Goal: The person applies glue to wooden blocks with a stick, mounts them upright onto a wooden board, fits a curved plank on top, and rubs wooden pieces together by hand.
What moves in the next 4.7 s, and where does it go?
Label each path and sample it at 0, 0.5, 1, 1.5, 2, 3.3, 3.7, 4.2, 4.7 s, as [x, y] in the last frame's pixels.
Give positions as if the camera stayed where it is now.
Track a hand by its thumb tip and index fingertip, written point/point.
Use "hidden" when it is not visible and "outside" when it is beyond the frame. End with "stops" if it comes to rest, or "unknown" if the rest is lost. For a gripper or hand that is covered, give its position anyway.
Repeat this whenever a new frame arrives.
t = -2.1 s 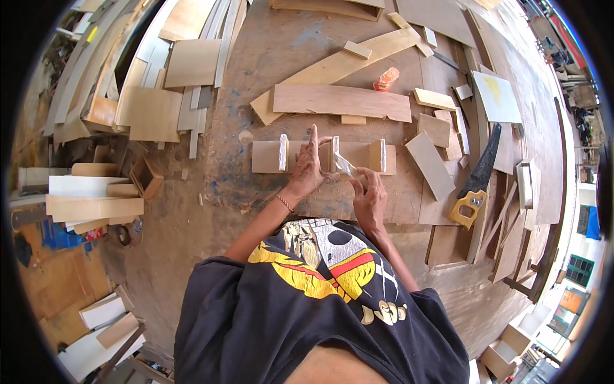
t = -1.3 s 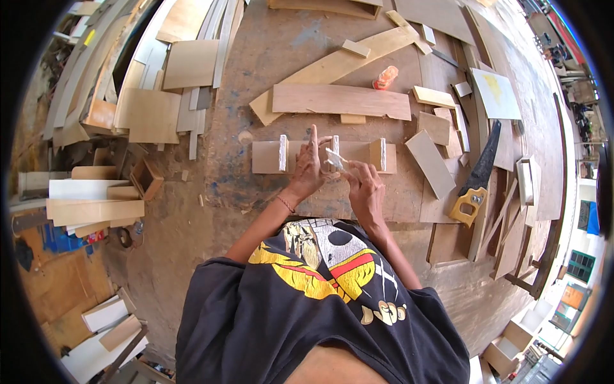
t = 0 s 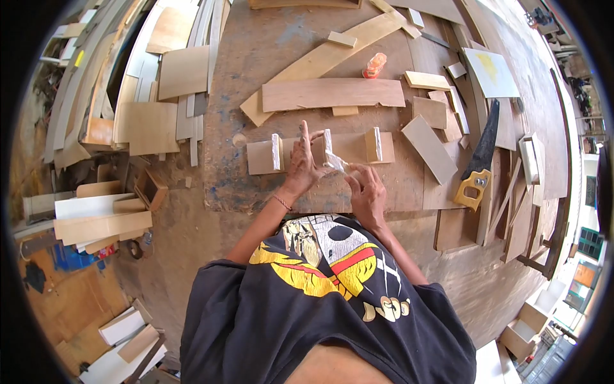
glue-coated wooden spreader stick: [342, 167] [345, 172] [354, 154] [390, 79] [376, 62] [382, 66] stops
left hand: [334, 169]/[302, 121] [332, 170]/[301, 121] [332, 179]/[301, 127] [383, 130]/[378, 85] [360, 111]/[352, 79] [280, 179]/[254, 126] [289, 172]/[262, 122] [292, 169]/[264, 123] [295, 169]/[267, 123]
right hand: [348, 179]/[352, 168] [351, 184]/[356, 174] [361, 171]/[370, 155] [404, 86]/[407, 77] [381, 54]/[387, 60] [321, 176]/[344, 124] stops

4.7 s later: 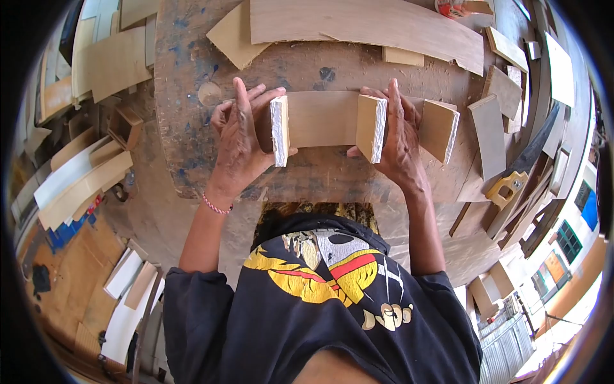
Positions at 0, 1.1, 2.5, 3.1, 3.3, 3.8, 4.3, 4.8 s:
long pinkish plywood plank: [379, 21] [379, 21] [379, 21] [379, 21] [379, 21] [379, 21] [384, 17] [361, 15]
left hand: [295, 149]/[240, 76] [300, 149]/[257, 74] [359, 215]/[311, 191] [423, 148]/[430, 95] [419, 146]/[425, 94] [408, 151]/[431, 111] [301, 20]/outside [238, 24]/[213, 14]
right hand: [343, 156]/[394, 81] [351, 146]/[397, 81] [377, 198]/[423, 166] [420, 150]/[468, 92] [424, 139]/[462, 88] [421, 151]/[461, 89] [490, 65]/[491, 51] [479, 52]/[487, 43]

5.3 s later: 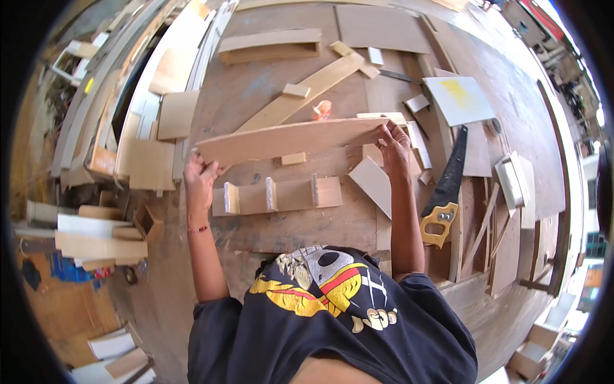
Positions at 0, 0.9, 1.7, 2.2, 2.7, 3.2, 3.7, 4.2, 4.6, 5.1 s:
long pinkish plywood plank: [296, 138] [368, 220] [336, 249] [319, 249] [324, 253] [335, 258] [387, 247] [393, 232] [392, 232] [397, 227]
white-backed rectangular sanding board: [376, 186] [376, 186] [376, 186] [376, 186] [376, 186] [378, 183] [446, 204] [442, 212] [426, 258] [415, 249]
left hand: [217, 161]/[214, 149] [271, 239]/[266, 229] [254, 277]/[265, 280] [245, 286]/[257, 281] [291, 311]/[294, 310] [299, 325]/[289, 320] [370, 305]/[360, 302] [389, 277]/[379, 269] [385, 272]/[380, 265] [368, 280]/[380, 268]
right hand: [384, 125]/[383, 118] [471, 236]/[470, 229] [432, 232]/[418, 231] [383, 205]/[378, 216] [370, 192]/[374, 209] [384, 210]/[389, 176] [471, 205]/[434, 207] [452, 226]/[442, 207] [425, 285]/[433, 254] [403, 268]/[408, 243]

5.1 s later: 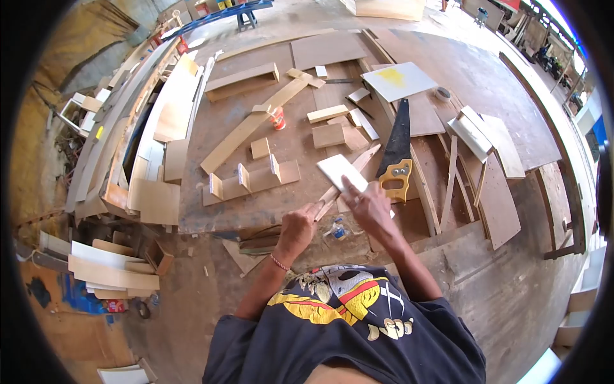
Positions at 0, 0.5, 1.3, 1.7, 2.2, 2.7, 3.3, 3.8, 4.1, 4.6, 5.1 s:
white-backed rectangular sanding board: [351, 182] [334, 191] [348, 176] [350, 174] [364, 167] [364, 169] [324, 197] [326, 197] [334, 192] [331, 194] [343, 195]
left hand: [316, 218]/[322, 202] [316, 216]/[317, 210] [319, 217]/[316, 214] [321, 218]/[318, 215] [325, 220]/[324, 209] [324, 217]/[326, 205] [323, 209]/[319, 206] [327, 212]/[324, 205] [324, 216]/[321, 211] [318, 221]/[317, 214] [314, 226]/[318, 215]
right hand: [341, 197]/[343, 178] [328, 213]/[326, 189] [336, 188]/[339, 169] [339, 183]/[341, 165] [351, 172]/[356, 157] [353, 172]/[357, 160] [315, 220]/[314, 192] [318, 219]/[316, 193] [326, 210]/[327, 186] [325, 208]/[321, 187] [337, 212]/[333, 192]

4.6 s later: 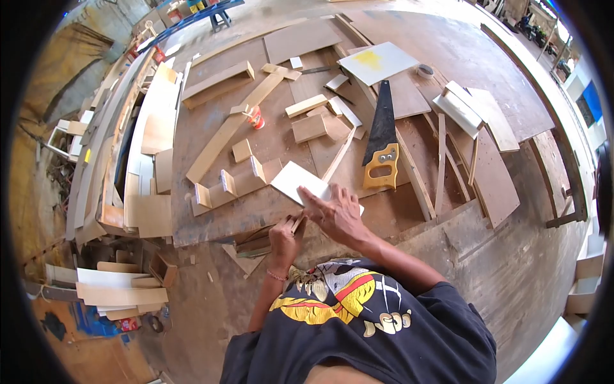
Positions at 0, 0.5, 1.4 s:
left hand: [304, 221]/[303, 214] [301, 227]/[304, 215] [295, 229]/[292, 224]
right hand: [309, 207]/[303, 186] [322, 209]/[316, 190] [314, 213]/[305, 194]

